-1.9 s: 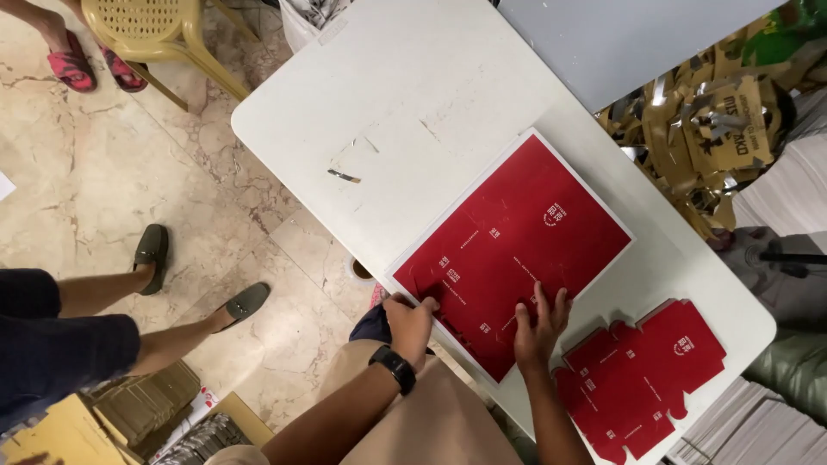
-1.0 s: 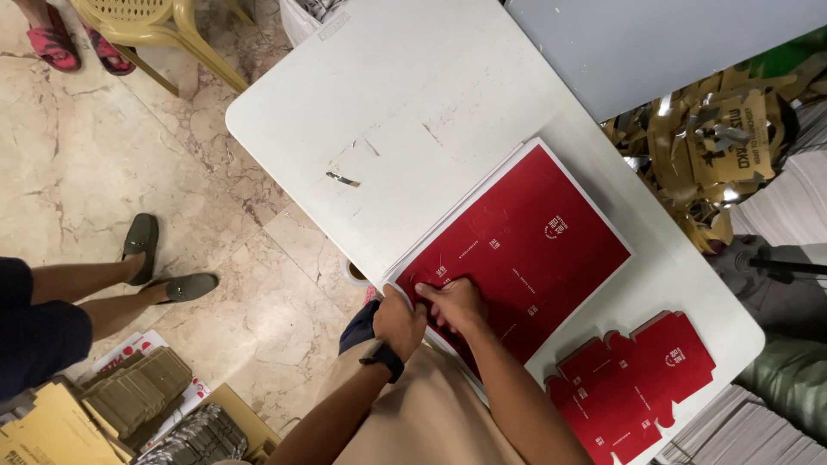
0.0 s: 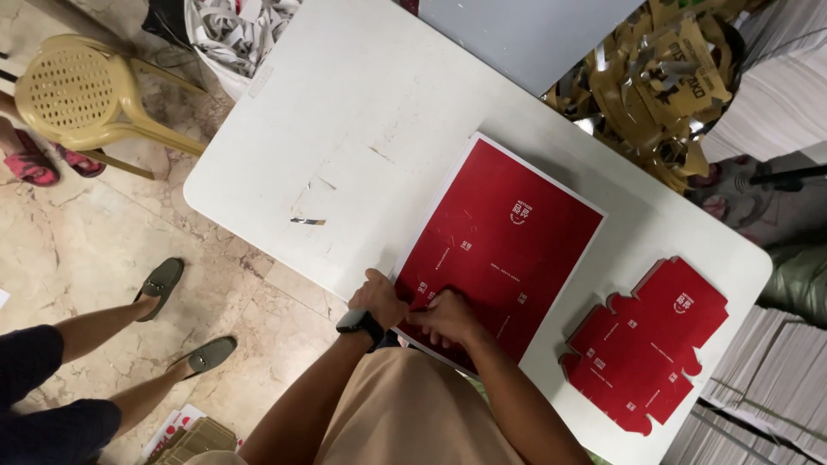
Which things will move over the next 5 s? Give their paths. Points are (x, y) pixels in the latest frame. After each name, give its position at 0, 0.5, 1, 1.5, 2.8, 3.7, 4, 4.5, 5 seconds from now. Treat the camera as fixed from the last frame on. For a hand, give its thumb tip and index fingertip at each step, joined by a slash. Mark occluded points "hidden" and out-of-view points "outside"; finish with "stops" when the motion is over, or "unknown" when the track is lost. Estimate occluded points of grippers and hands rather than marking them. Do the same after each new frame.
left hand: (408, 308)/(383, 290) (403, 297)/(391, 305) (401, 301)/(390, 302) (424, 299)/(395, 293) (489, 357)/(516, 293) (505, 370)/(539, 302) (506, 360)/(541, 301) (513, 317)/(541, 297) (504, 388)/(504, 346)
right hand: (403, 321)/(422, 330) (407, 302)/(420, 318) (418, 304)/(428, 312) (424, 311)/(417, 321) (518, 369)/(496, 380) (520, 370)/(506, 376) (515, 357)/(507, 380) (521, 379)/(506, 383) (535, 360)/(523, 389)

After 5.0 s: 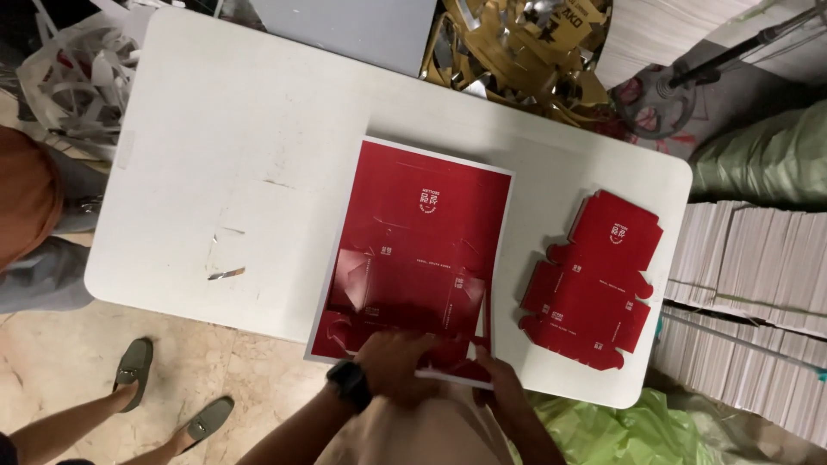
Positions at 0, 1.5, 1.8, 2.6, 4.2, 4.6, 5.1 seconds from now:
stack of red die-cut sheets with white borders: (413, 258) (362, 340) (298, 357) (263, 352) (372, 312) (393, 295) (391, 275)
left hand: (444, 390)/(442, 343) (430, 440)/(409, 358) (307, 423)/(293, 370) (298, 412)/(274, 379) outside/(426, 440) (421, 271)/(406, 261) (321, 344)/(297, 312)
right hand: (477, 347)/(472, 379) (538, 347)/(506, 337) (554, 322)/(580, 299) (577, 314)/(578, 283) (451, 350)/(461, 337) (459, 336)/(457, 319) (446, 335)/(451, 329)

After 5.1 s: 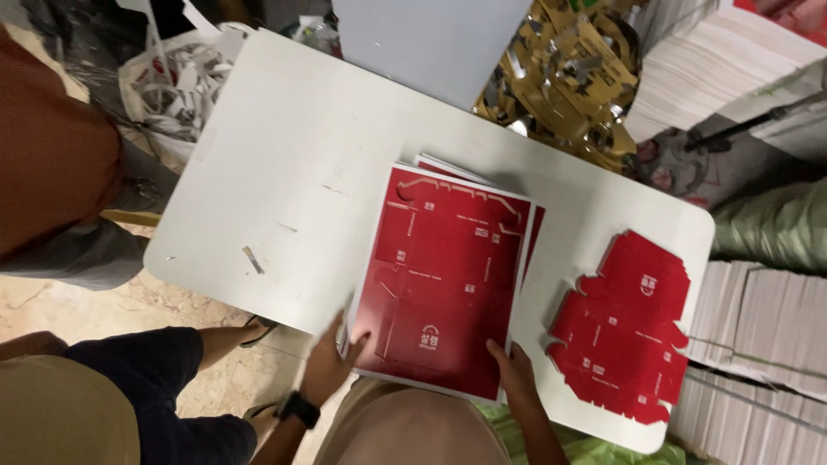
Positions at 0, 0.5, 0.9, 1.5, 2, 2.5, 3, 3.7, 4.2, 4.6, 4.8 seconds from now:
stack of red die-cut sheets with white borders: (439, 278) (440, 276) (443, 275) (436, 274) (441, 270) (447, 263) (442, 261) (442, 256) (445, 260) stops
left hand: (369, 333)/(345, 303) (353, 372)/(349, 320) (345, 371)/(349, 321) (358, 338)/(358, 327) (382, 321)/(368, 319) (388, 318)/(379, 323) (390, 308)/(381, 304) (393, 281)/(387, 287) (388, 283)/(390, 285) (385, 276)/(393, 287) (392, 278)/(400, 289)
right hand: (487, 340)/(489, 338) (457, 396)/(505, 339) (471, 395)/(496, 341) (472, 382)/(490, 340) (381, 329)/(398, 343) (390, 320)/(395, 335) (385, 315)/(397, 331) (388, 311)/(394, 329) (387, 310)/(396, 330) (387, 313)/(396, 331) (391, 320)/(400, 335)

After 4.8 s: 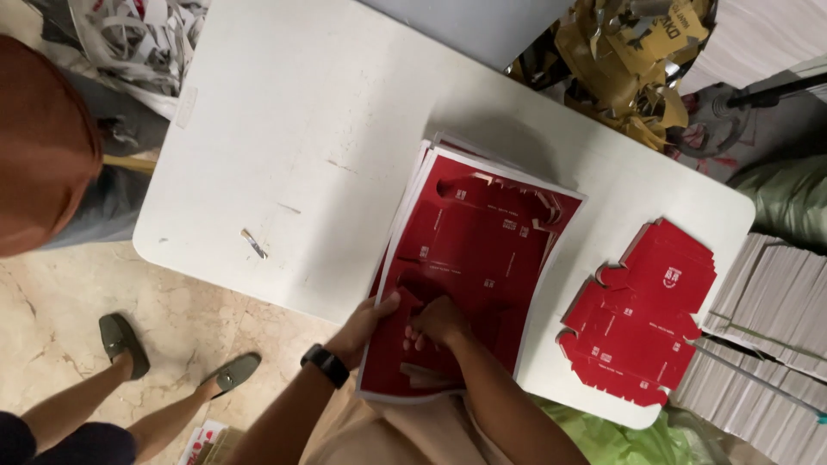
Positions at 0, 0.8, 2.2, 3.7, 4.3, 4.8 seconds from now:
stack of red die-cut sheets with white borders: (463, 271) (474, 264) (473, 299) (464, 272) (459, 269) (479, 282)
left hand: (408, 295)/(415, 299) (409, 287)/(407, 295) (445, 345)/(456, 349) (469, 358)/(511, 280) (474, 358)/(509, 279) (482, 362)/(506, 275)
right hand: (403, 323)/(413, 340) (410, 274)/(420, 295) (517, 360)/(522, 358) (509, 339)/(516, 348) (509, 343)/(491, 339) (532, 322)/(516, 344)

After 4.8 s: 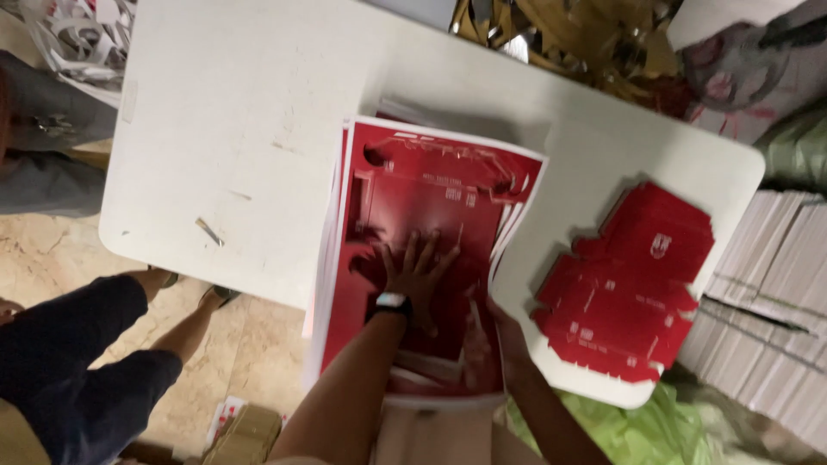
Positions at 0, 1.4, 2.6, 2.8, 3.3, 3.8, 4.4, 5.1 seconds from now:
stack of red die-cut sheets with white borders: (424, 258) (394, 250) (394, 262) (394, 264) (393, 272) (406, 258) (408, 260) (412, 268)
left hand: (426, 342)/(452, 250) (458, 276)/(463, 199) (459, 286)/(463, 204) (462, 286)/(463, 203) (452, 279)/(455, 216) (359, 302)/(340, 243) (365, 298)/(338, 256) (363, 304)/(337, 252)
right hand: (482, 299)/(462, 322) (455, 298)/(458, 297) (449, 302)/(447, 306) (455, 300)/(444, 310) (459, 320)/(453, 328) (464, 300)/(488, 292) (446, 309)/(477, 255) (452, 305)/(479, 257)

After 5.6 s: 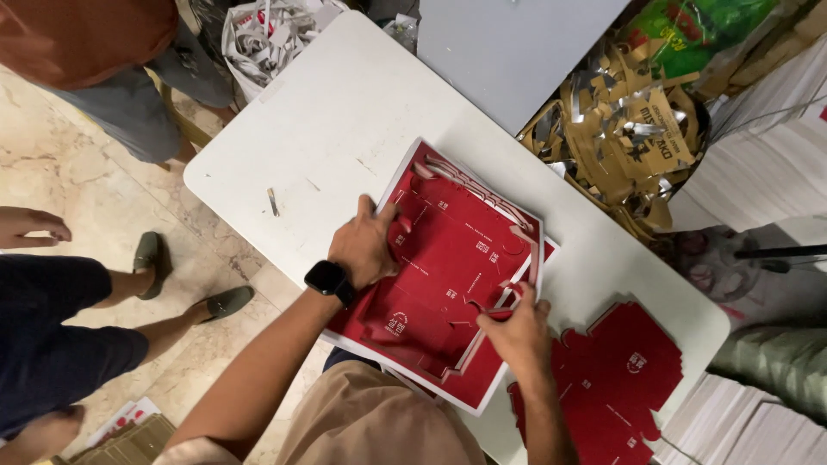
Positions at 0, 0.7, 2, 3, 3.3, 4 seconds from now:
stack of red die-cut sheets with white borders: (437, 275) (426, 272) (418, 272) (303, 124) (315, 144) (310, 141)
left hand: (392, 276)/(397, 221) (374, 279)/(385, 237) (371, 271)/(386, 220) (243, 136)/(253, 96) (265, 144)/(281, 108) (336, 239)/(337, 237)
right hand: (479, 321)/(519, 289) (445, 317)/(485, 290) (437, 308)/(491, 299) (318, 177)/(359, 156) (323, 186)/(361, 172) (371, 230)/(378, 216)

